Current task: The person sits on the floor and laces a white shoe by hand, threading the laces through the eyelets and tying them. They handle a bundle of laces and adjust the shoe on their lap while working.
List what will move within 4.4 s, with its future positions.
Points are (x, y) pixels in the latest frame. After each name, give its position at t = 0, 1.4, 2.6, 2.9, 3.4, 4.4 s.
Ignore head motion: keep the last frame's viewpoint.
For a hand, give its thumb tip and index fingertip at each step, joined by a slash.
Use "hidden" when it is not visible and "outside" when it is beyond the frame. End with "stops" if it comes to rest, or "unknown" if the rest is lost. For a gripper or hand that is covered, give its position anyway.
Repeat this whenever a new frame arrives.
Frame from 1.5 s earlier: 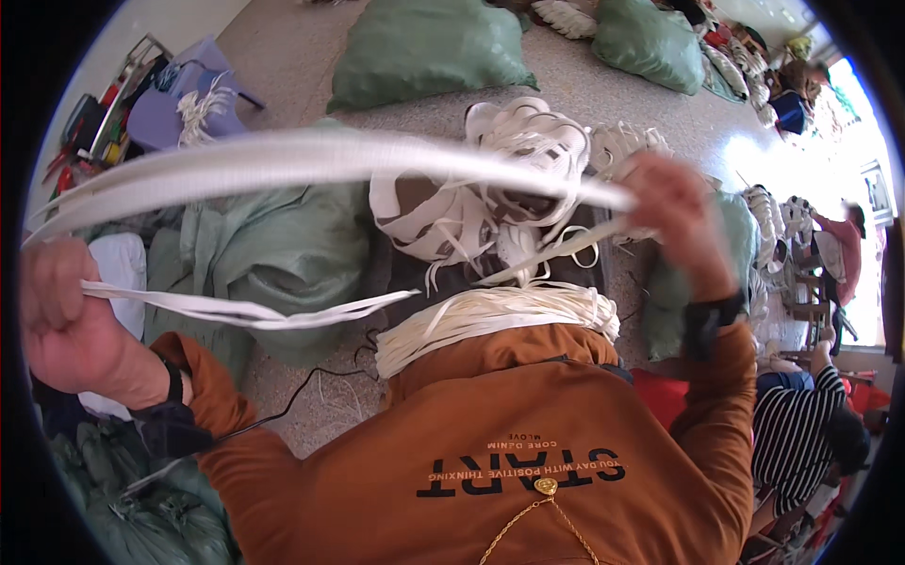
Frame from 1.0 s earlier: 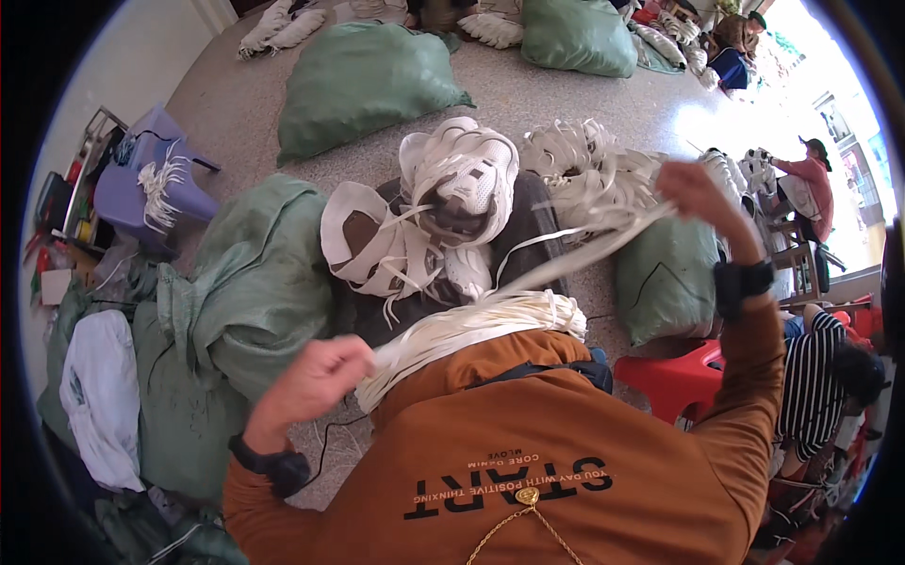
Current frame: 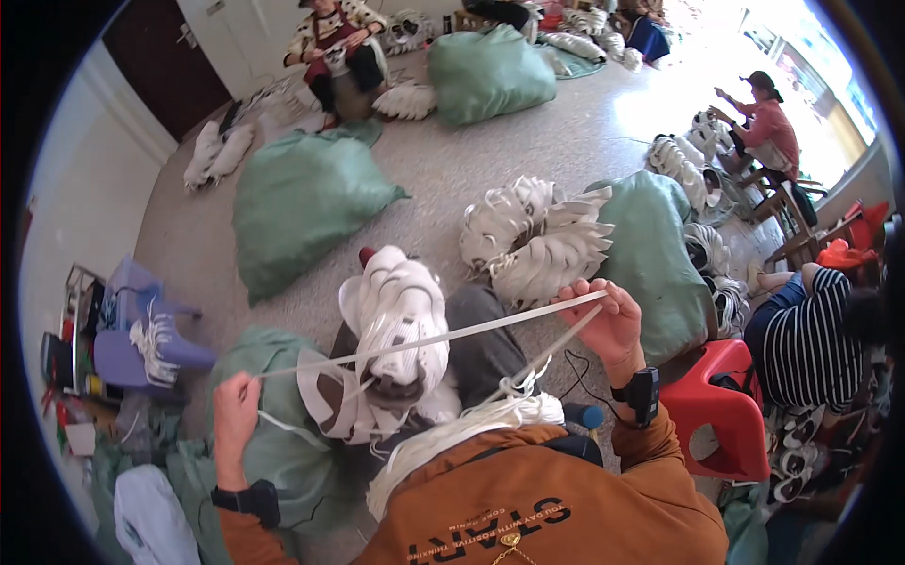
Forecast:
white shoelace: (452, 335) (348, 330) (462, 383) (475, 361) (456, 354) (488, 362)
left hand: (254, 380)/(246, 392) (236, 270)/(241, 322) (382, 350)/(367, 329) (397, 381)/(377, 359) (442, 378)/(425, 359) (430, 342)/(436, 335)
right hand: (614, 282)/(618, 315) (470, 387)/(480, 406) (482, 330)/(475, 344) (445, 379)/(436, 386) (459, 344)/(452, 342) (511, 354)/(507, 363)

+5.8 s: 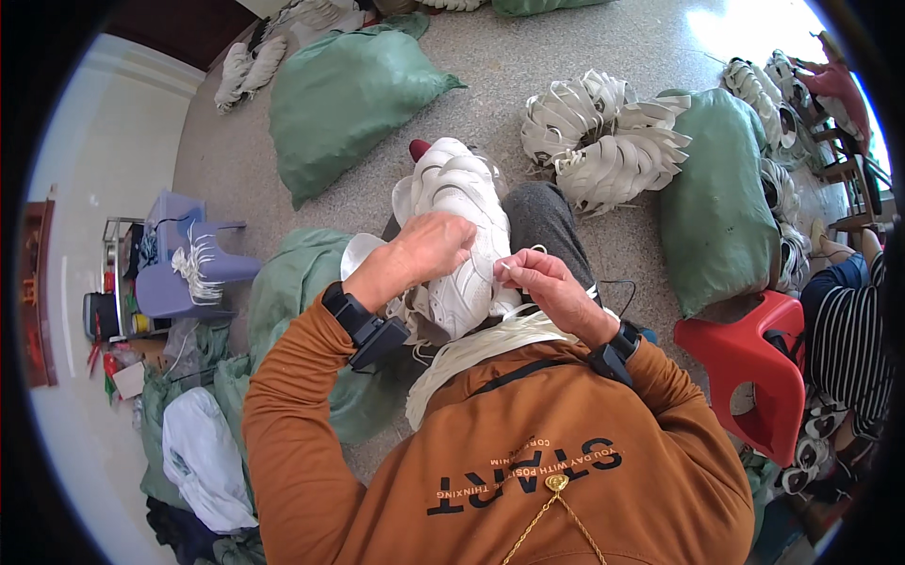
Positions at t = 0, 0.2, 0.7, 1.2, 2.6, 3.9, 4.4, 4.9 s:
white shoelace: (506, 290) (511, 294) (517, 294) (508, 297) (504, 303) (523, 307) (494, 293) (509, 280)
left hand: (463, 253)/(459, 246) (466, 271)/(459, 266) (465, 248)/(461, 243) (469, 266)/(466, 261) (406, 261)/(416, 233) (437, 243)/(433, 243) (464, 278)/(453, 242) (490, 259)/(473, 246)
right hand: (515, 268)/(506, 273) (513, 268)/(505, 272) (517, 270)/(510, 275) (514, 279)/(507, 286) (500, 281)/(494, 285) (523, 304)/(519, 307) (496, 274)/(494, 278) (492, 229)/(495, 238)

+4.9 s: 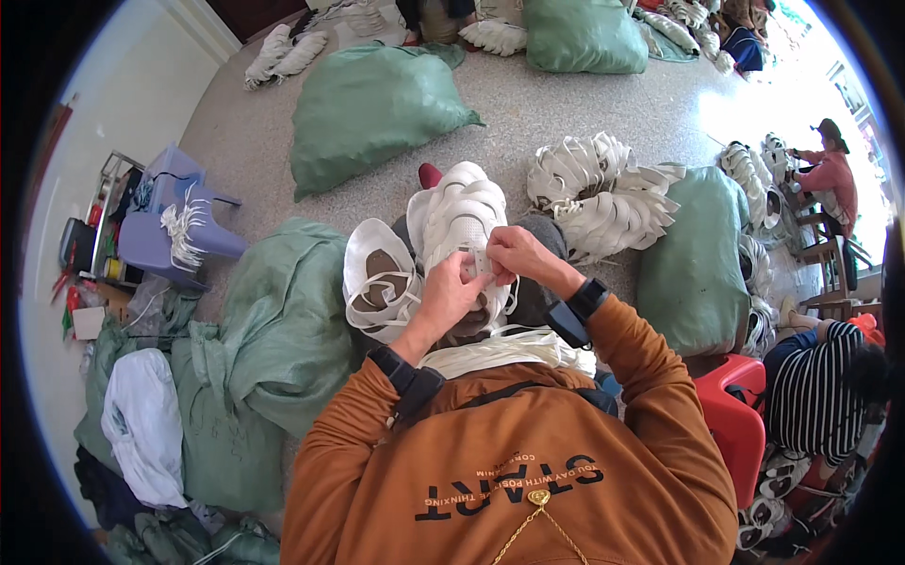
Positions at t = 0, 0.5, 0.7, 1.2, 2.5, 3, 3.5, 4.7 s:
white shoelace: (501, 299) (503, 301) (510, 294) (506, 297) (507, 307) (461, 269) (465, 270) (527, 262)
left hand: (489, 276)/(473, 262) (493, 293)/(485, 265) (492, 289)/(484, 263) (502, 293)/(493, 265) (494, 285)/(494, 279) (408, 271)/(403, 276) (415, 258)/(408, 261) (428, 266)/(441, 279)
right hand: (494, 250)/(495, 259) (491, 266)/(492, 260) (501, 260)/(504, 259) (503, 264)/(507, 263) (511, 291)/(521, 285) (506, 284)/(514, 267) (537, 308)/(547, 324) (613, 252)/(602, 250)

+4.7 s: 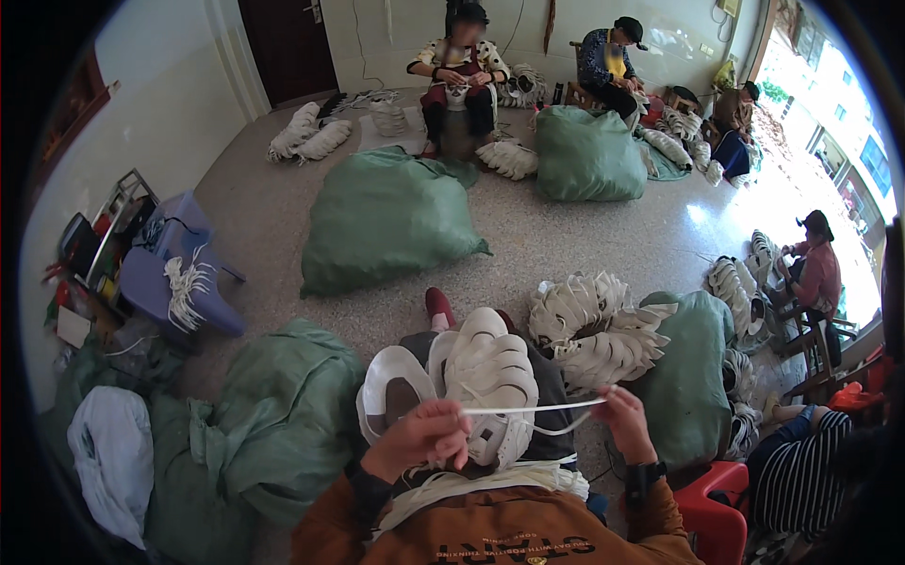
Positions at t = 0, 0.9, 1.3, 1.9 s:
white shoelace: (534, 410) (542, 432) (514, 434) (508, 422)
left hand: (455, 417)/(466, 430) (506, 450)/(503, 454) (507, 447)/(503, 448) (511, 442)/(511, 439)
right hand: (608, 394)/(598, 391) (579, 422)/(577, 418) (527, 446)/(522, 441) (519, 442)/(512, 432)

